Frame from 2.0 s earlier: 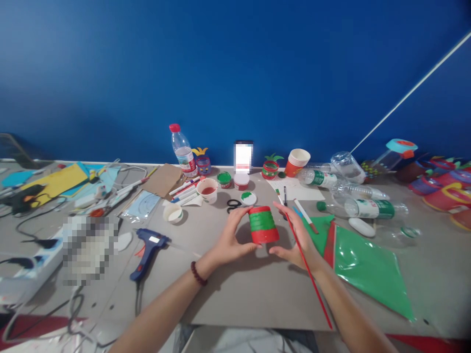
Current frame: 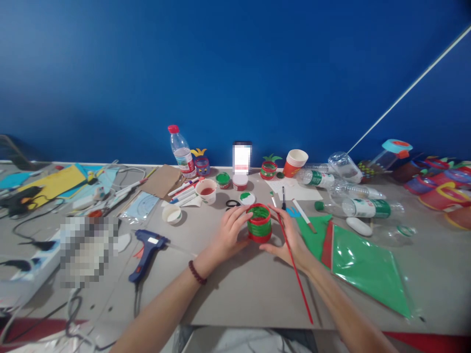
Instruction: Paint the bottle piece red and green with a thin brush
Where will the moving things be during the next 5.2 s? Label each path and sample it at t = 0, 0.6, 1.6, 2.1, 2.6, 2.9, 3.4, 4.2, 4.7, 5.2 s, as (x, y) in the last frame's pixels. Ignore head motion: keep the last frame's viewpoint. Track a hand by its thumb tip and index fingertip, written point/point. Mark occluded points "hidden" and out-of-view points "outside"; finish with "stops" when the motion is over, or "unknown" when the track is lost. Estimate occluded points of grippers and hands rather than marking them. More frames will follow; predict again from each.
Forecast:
red and green painted bottle piece: (259, 223) (257, 223) (268, 227) (268, 197) (256, 180) (256, 179) stops
thin red paintbrush: (291, 257) (299, 259) (315, 264) (298, 222) (264, 191) (263, 190) (262, 224) (268, 212) (261, 170) (273, 163)
left hand: (253, 234)/(253, 213) (260, 244)/(248, 207) (252, 238)/(267, 233) (255, 236)/(254, 216) (252, 233)/(253, 215) (251, 234)/(253, 214) (257, 243)/(256, 238) (243, 228)/(243, 220) (216, 198)/(189, 181) (220, 195)/(207, 184)
right hand: (260, 246)/(270, 207) (267, 238)/(270, 208) (270, 241)/(275, 220) (268, 200)/(276, 189) (253, 178)/(259, 173) (254, 177)/(258, 169) (256, 205)/(252, 196) (242, 199)/(234, 194) (237, 177)/(239, 177) (247, 172)/(247, 174)

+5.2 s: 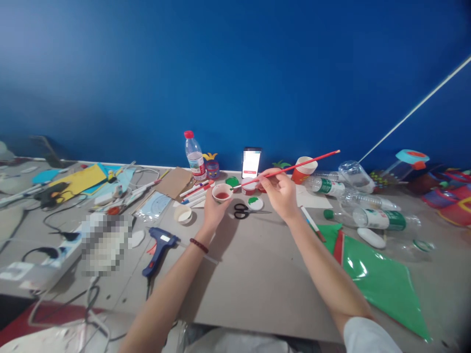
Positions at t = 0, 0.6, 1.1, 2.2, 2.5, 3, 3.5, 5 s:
thin red paintbrush: (286, 170) (278, 185) (265, 196) (265, 193) (261, 197) (260, 197) (261, 200) (264, 200)
paper cup of reddish water: (222, 194) (250, 215) (253, 222) stops
left hand: (230, 198)/(218, 186) (262, 221)/(248, 203) (265, 229)/(253, 210) stops
right hand: (260, 177)/(260, 179) (262, 197)/(262, 200) (256, 205)/(255, 213) (252, 206)/(253, 212) (255, 205)/(254, 213) (251, 211)/(252, 222) (255, 207)/(252, 214) (255, 207)/(253, 212)

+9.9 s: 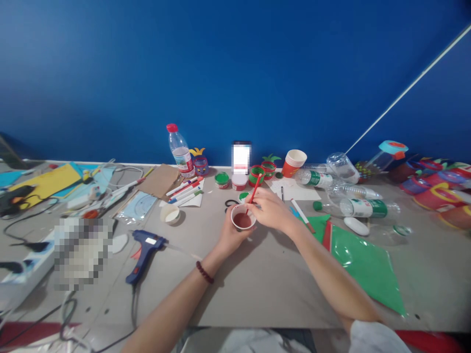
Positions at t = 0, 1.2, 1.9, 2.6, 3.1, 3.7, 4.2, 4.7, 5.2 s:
thin red paintbrush: (253, 194) (284, 187) (315, 208) (325, 212) (319, 208) (322, 211) (324, 207) (265, 199) (256, 198)
right hand: (247, 203)/(244, 209) (265, 198)/(265, 204) (289, 210)/(287, 215) (297, 211)/(294, 218) (294, 207)/(294, 212) (296, 209)/(296, 214) (301, 203)/(300, 208) (254, 208)/(251, 214) (248, 211)/(248, 220)

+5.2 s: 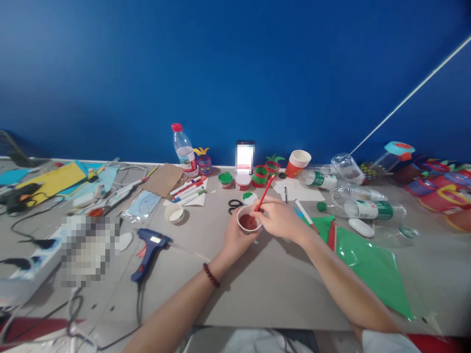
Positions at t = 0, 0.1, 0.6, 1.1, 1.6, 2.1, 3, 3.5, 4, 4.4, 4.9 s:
thin red paintbrush: (262, 198) (263, 196) (261, 202) (260, 194) (259, 200) (260, 201) (262, 203) (260, 203) (261, 204) (273, 194) (305, 203)
right hand: (254, 211)/(254, 220) (253, 212)/(254, 221) (251, 209)/(250, 216) (251, 209)/(251, 217) (250, 214)/(249, 223) (252, 208)/(248, 213) (252, 208)/(248, 214) (250, 212)/(248, 220) (251, 213)/(250, 222) (260, 205)/(258, 211) (280, 207)/(276, 214)

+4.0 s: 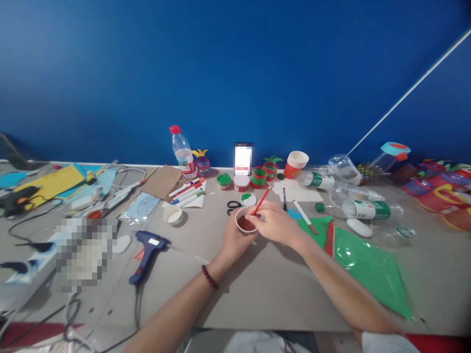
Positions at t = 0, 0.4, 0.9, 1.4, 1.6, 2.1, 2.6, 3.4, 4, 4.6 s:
thin red paintbrush: (259, 205) (271, 195) (302, 203) (311, 202) (314, 204) (322, 203) (327, 202) (315, 203) (319, 205) (295, 192)
right hand: (249, 214)/(248, 223) (258, 206)/(255, 212) (277, 208)/(273, 215) (289, 204)/(284, 206) (292, 205)/(286, 208) (297, 205)/(292, 211) (301, 203)/(296, 207) (294, 203)/(292, 207) (299, 203)/(298, 207) (272, 202)/(271, 207)

